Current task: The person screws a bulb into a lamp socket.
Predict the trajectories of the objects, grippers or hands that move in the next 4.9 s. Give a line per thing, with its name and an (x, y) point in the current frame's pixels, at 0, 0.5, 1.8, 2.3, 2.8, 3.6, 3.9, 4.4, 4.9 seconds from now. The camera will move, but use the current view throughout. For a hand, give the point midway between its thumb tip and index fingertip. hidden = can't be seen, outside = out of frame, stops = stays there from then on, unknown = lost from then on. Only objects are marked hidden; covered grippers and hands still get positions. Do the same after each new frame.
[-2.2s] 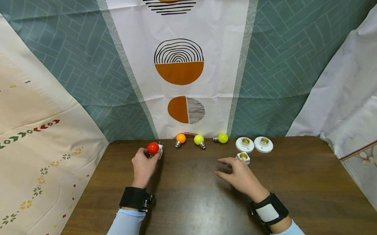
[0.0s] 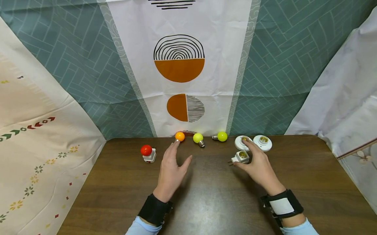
orange bulb: (180, 137) (180, 137) (180, 137) (180, 137) (180, 135) (183, 147) (184, 149) (190, 150) (202, 151)
white square plug-in socket: (242, 157) (241, 157) (234, 164) (228, 162) (227, 162) (227, 162) (226, 162) stops
left hand: (183, 150) (196, 161) (189, 158) (184, 139) (185, 140) (181, 146) (182, 149) (190, 148) (204, 150)
right hand: (237, 152) (239, 157) (232, 167) (225, 165) (224, 165) (224, 165) (223, 165) stops

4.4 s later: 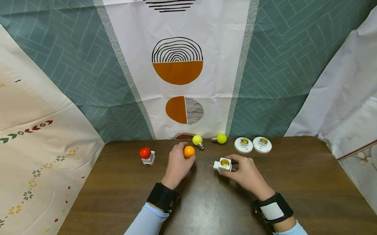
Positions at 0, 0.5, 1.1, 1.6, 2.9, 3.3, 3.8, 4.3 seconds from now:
orange bulb: (189, 152) (201, 153) (214, 155) (218, 157) (220, 159) stops
left hand: (189, 150) (204, 152) (214, 154) (219, 157) stops

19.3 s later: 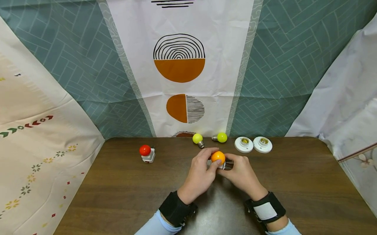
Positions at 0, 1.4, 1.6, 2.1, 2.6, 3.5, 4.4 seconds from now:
white square plug-in socket: (221, 166) (221, 166) (222, 167) (223, 166) (223, 166) (212, 163) (212, 164)

